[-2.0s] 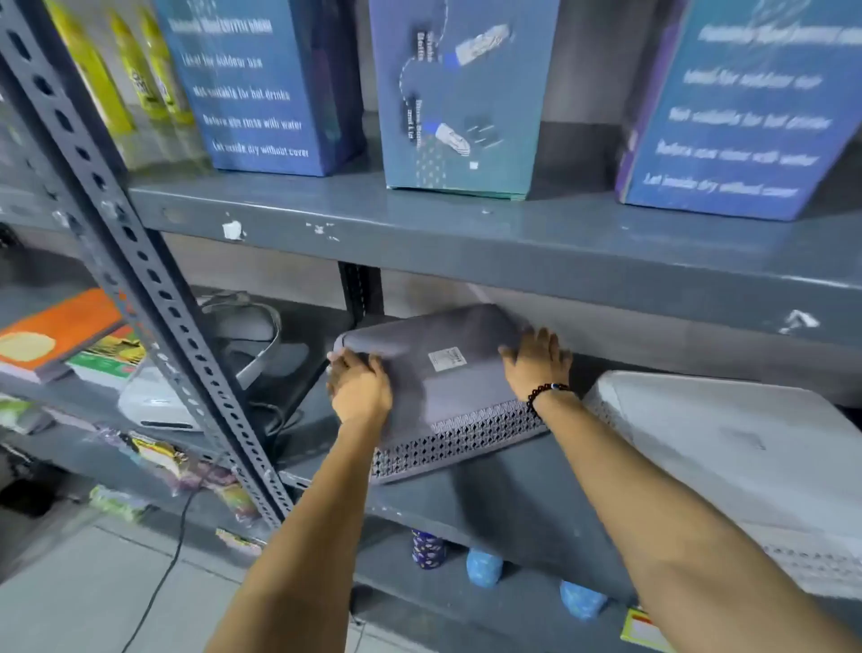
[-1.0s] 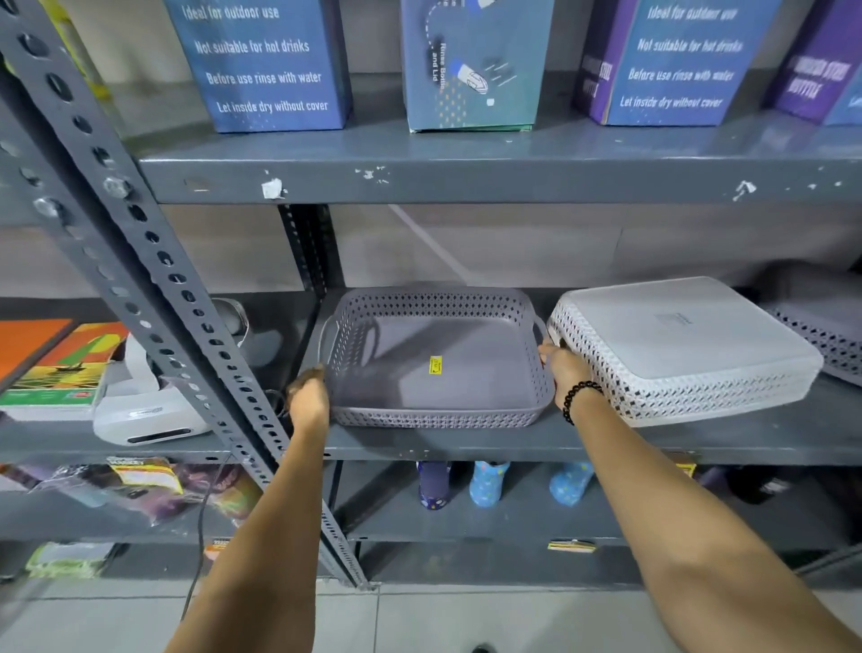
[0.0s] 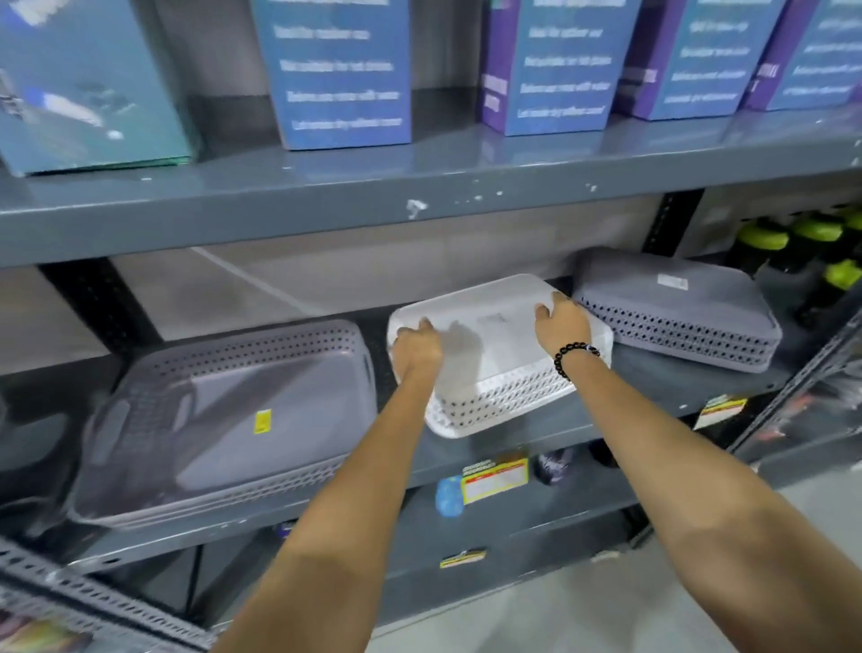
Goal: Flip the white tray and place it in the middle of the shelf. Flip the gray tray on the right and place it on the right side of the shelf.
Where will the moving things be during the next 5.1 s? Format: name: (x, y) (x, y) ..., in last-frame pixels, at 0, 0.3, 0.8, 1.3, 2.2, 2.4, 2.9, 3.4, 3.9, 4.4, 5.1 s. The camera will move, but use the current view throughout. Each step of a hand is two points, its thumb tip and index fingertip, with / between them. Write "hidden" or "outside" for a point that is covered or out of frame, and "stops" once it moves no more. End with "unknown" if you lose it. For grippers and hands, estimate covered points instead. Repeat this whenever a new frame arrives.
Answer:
white perforated plastic tray: (496, 350) (496, 348) (487, 301) (511, 322) (495, 365) (493, 364) (482, 369) (500, 360) stops
gray perforated plastic tray: (676, 307) (676, 307) (676, 307) (676, 307) (676, 307) (676, 307) (676, 307) (665, 309) (686, 262) (703, 295) (690, 322)
left hand: (420, 320)/(409, 336) (413, 316)/(402, 342) (346, 300)/(386, 309) (383, 312)/(403, 345) (379, 396)/(399, 394) (379, 382)/(390, 380) (576, 294)/(567, 298) (625, 259)/(581, 266) (579, 241)/(584, 258) (585, 268)/(602, 291) (603, 315)/(590, 306)
right hand: (544, 303)/(556, 299) (565, 295)/(578, 305) (630, 272)/(587, 296) (653, 268)/(601, 317) (585, 345)/(574, 341) (585, 339)/(574, 342) (718, 297)/(704, 300) (732, 283)/(740, 297) (821, 222)/(781, 236) (841, 235)/(779, 261) (761, 307)/(760, 306)

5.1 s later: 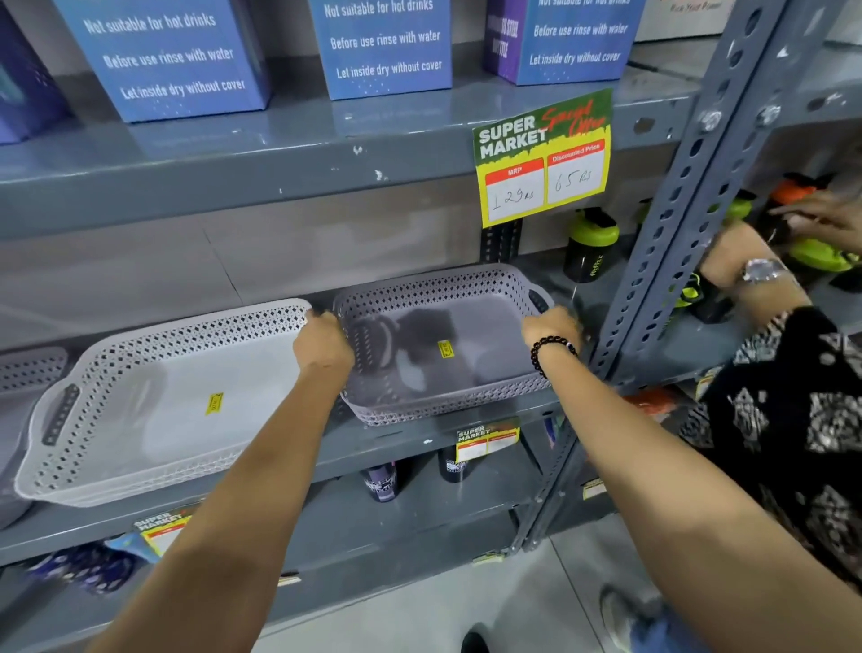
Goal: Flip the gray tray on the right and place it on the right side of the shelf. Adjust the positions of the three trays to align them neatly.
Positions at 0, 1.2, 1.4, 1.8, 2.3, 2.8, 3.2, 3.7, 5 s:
left hand: (332, 339)/(329, 327) (45, 396)/(55, 372) (46, 397)/(57, 371) (53, 390)/(66, 363) (50, 396)/(65, 373) (48, 397)/(64, 375) (51, 396)/(65, 375) (47, 396)/(62, 379) (41, 399)/(59, 379)
right hand: (530, 323)/(543, 320) (314, 353)/(318, 319) (317, 356)/(319, 320) (320, 352)/(323, 315) (322, 359)/(325, 320) (327, 367)/(322, 322) stops

